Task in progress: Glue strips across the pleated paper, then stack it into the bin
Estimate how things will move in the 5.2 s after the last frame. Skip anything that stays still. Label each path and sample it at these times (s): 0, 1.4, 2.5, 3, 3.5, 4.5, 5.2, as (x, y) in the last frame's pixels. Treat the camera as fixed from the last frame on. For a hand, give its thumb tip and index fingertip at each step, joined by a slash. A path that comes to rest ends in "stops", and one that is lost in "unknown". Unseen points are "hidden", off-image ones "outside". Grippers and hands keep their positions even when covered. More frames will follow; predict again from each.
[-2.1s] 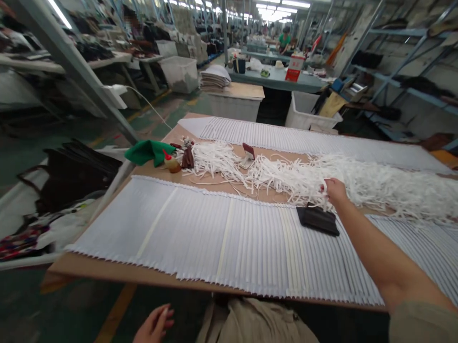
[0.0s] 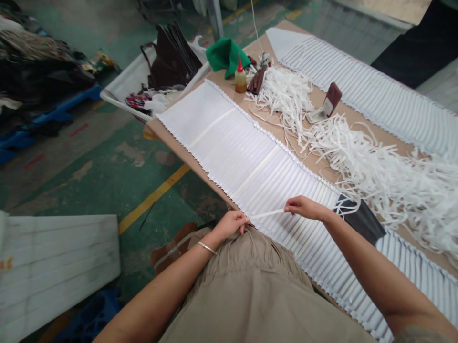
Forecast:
thin white strip: (276, 212) (267, 179) (262, 175) (262, 176) (264, 179) (264, 179) hidden
thin white strip: hidden hidden hidden hidden (308, 203) (262, 205) (259, 177)
left hand: (252, 219)/(249, 226) (241, 202)/(241, 206) (242, 199)/(242, 203) (243, 198)/(241, 202) (246, 203)/(244, 203) (253, 210)/(252, 214) (236, 201)/(237, 203)
right hand: (283, 210)/(286, 214) (288, 156)/(290, 157) (283, 152)/(285, 153) (282, 153)/(283, 154) (309, 211)/(306, 204) (263, 207)/(266, 210) (284, 158)/(289, 160)

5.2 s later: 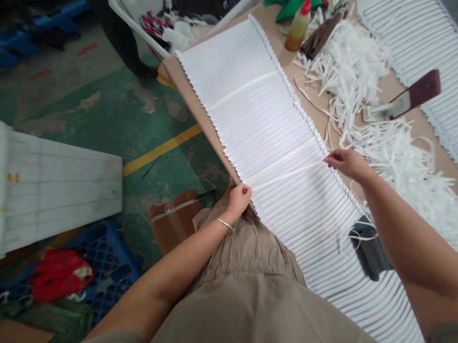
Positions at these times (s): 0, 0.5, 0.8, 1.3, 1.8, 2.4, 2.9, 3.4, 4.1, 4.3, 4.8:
thin white strip: (288, 174) (289, 166) (288, 164) (286, 164) (288, 166) (291, 169) (291, 169) hidden hidden hidden hidden
thin white strip: hidden hidden hidden hidden hidden (363, 223) (314, 207) (287, 188) (286, 163) stops
left hand: (249, 191)/(250, 194) (252, 188)/(252, 191) (253, 187)/(252, 190) (254, 186)/(252, 189) (253, 185)/(251, 186) (266, 198)/(267, 196) (286, 211)/(287, 216) (248, 195)/(247, 198) (250, 183)/(250, 187) stops
right hand: (324, 160)/(328, 163) (324, 148)/(328, 150) (321, 146)/(325, 149) (319, 146)/(321, 147) (321, 145)/(323, 146) (339, 236)/(336, 237) (289, 211)/(289, 212) (323, 183)/(323, 186) (321, 145)/(323, 147) (319, 143)/(323, 145) (316, 141)/(319, 143)

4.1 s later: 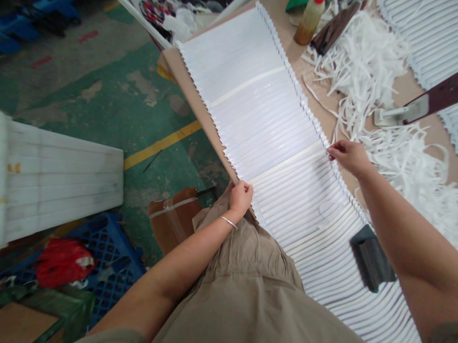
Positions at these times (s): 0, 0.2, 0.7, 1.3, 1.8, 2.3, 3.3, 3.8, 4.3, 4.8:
thin white strip: hidden hidden hidden hidden (330, 217) (296, 217) (288, 165) (287, 160) stops
left hand: (250, 187)/(250, 191) (250, 186)/(249, 191) (251, 186)/(250, 190) (252, 185)/(250, 190) (273, 203)/(276, 203) (267, 217)/(263, 224) (248, 184)/(249, 187) (249, 181)/(248, 186) (251, 179)/(249, 184) (250, 179)/(247, 181)
right hand: (328, 151)/(330, 153) (326, 149)/(330, 151) (323, 146)/(325, 149) (325, 146)/(326, 147) (325, 221)/(324, 223) (319, 213)/(324, 219) (329, 149)/(329, 152) (325, 143)/(327, 144) (321, 142)/(322, 143) (330, 136)/(332, 137)

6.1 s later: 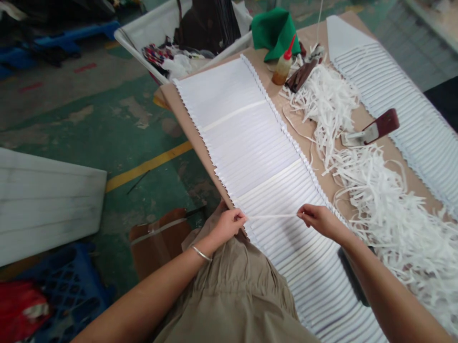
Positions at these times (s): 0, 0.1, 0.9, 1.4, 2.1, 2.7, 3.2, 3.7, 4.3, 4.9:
thin white strip: (273, 216) (269, 213) (268, 175) (267, 173) (266, 173) (268, 176) (268, 176) (268, 176) hidden hidden
thin white strip: (296, 131) (296, 131) (296, 131) (296, 131) (296, 131) (296, 131) (296, 133) (307, 191) (265, 203) (267, 176)
left hand: (248, 219)/(245, 224) (243, 217)/(240, 222) (235, 195)/(235, 199) (236, 194)/(235, 198) (237, 193)/(236, 197) (235, 193)/(234, 195) (251, 205)/(253, 206) (286, 211)/(297, 207) (238, 211)/(238, 214) (232, 192)/(232, 195)
right hand: (299, 216)/(301, 220) (297, 210)/(300, 215) (298, 158)/(302, 161) (299, 156)/(301, 158) (295, 156)/(297, 157) (317, 142)/(317, 143) (309, 141)/(309, 139) (315, 209)/(320, 215) (291, 199)/(296, 202) (295, 160)/(300, 163)

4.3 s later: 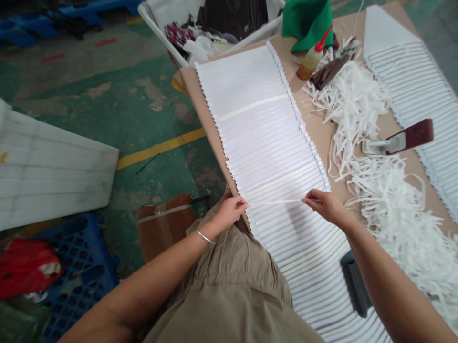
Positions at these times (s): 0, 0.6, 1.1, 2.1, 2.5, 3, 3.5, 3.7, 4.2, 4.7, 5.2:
thin white strip: (276, 202) (279, 174) (281, 171) (276, 173) (277, 177) (277, 177) hidden hidden hidden hidden hidden
thin white strip: hidden hidden hidden hidden (334, 152) (309, 204) (273, 193) (272, 181) (277, 166) stops
left hand: (248, 206)/(247, 209) (243, 186)/(242, 189) (243, 184)/(243, 187) (245, 182)/(243, 186) (244, 185)/(242, 186) (301, 220)/(309, 222) (245, 199)/(243, 203) (240, 191)/(240, 195) (243, 180)/(241, 183) stops
right hand: (303, 201)/(308, 205) (312, 162)/(316, 166) (313, 154)/(316, 156) (308, 153)/(309, 154) (334, 156)/(336, 159) (306, 224)/(309, 228) (300, 191)/(302, 194) (306, 173)/(308, 176) (309, 151)/(314, 155) (311, 148)/(313, 151) (308, 148)/(311, 150)

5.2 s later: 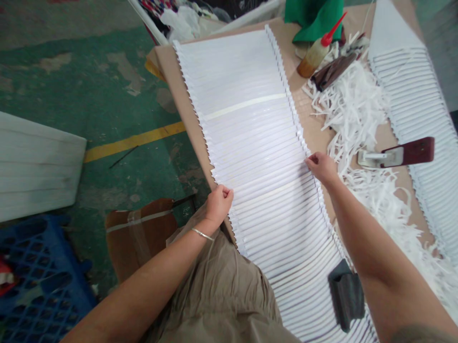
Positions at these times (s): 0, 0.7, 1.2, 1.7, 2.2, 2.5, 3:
thin white strip: hidden hidden hidden (346, 181) (296, 245) (276, 211) (271, 178)
left hand: (231, 192)/(229, 196) (231, 193)/(227, 197) (245, 209)/(245, 211) (248, 224)/(249, 227) (281, 246)/(277, 253) (233, 217)/(233, 221) (226, 192)/(227, 197)
right hand: (306, 161)/(308, 163) (332, 159)/(338, 161) (349, 199)/(346, 200) (339, 182)/(341, 176) (323, 256)/(320, 258) (318, 209)/(321, 214) (312, 165)/(313, 166)

